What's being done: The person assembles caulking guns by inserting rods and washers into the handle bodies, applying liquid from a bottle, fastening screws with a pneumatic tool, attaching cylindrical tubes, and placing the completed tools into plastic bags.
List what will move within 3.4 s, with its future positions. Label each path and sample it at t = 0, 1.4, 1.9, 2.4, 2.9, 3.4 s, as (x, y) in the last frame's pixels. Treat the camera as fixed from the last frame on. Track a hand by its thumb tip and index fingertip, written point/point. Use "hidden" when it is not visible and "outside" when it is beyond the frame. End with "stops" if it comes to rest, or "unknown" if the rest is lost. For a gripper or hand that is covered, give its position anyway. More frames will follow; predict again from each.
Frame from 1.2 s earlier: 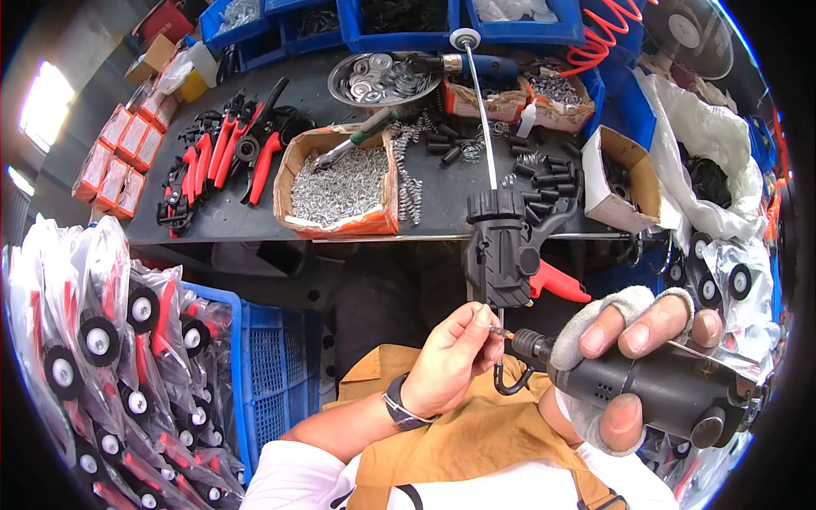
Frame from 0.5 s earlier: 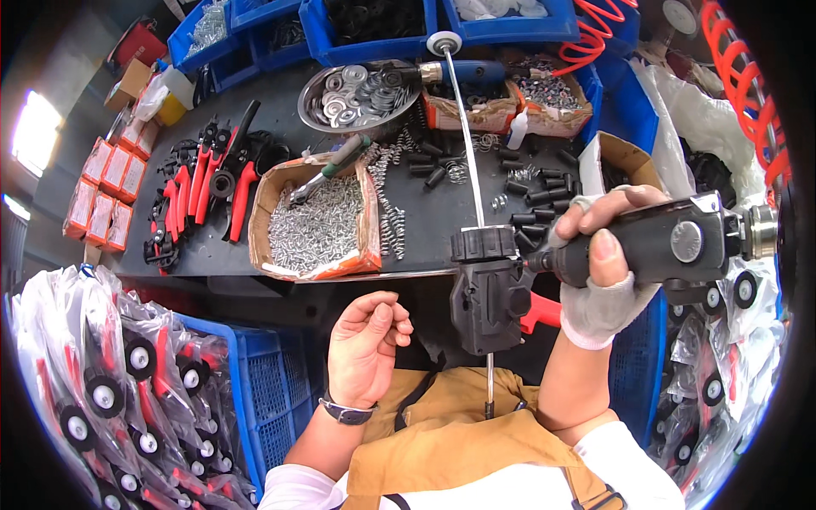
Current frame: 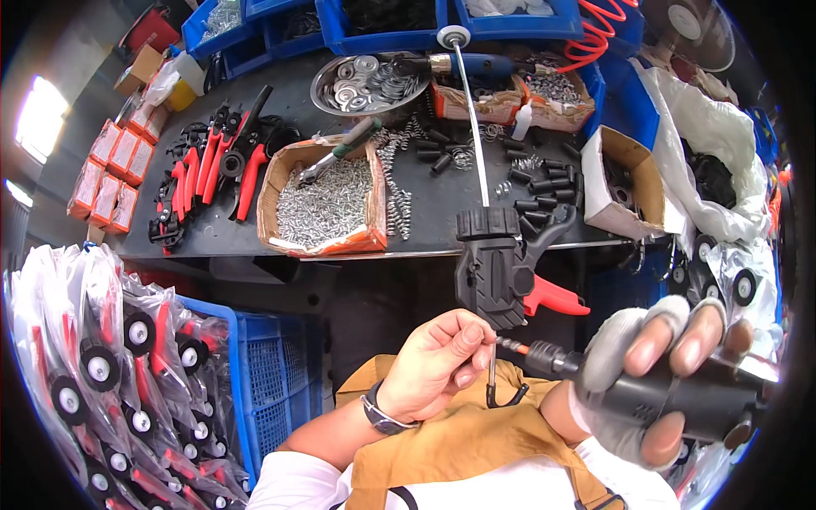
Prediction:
black pneumatic screwdriver: (663, 393) (634, 382) (632, 359) (662, 306) (626, 272) hidden
left hand: (472, 326)/(487, 339) (488, 270)/(474, 298) (481, 262)/(470, 289) (347, 193)/(339, 199) (435, 241)/(424, 195) (517, 264)/(515, 222)
right hand: (652, 463)/(742, 305) (560, 411)/(656, 285) (560, 370)/(623, 273) (637, 303)/(652, 289) (629, 266)/(652, 271) outside

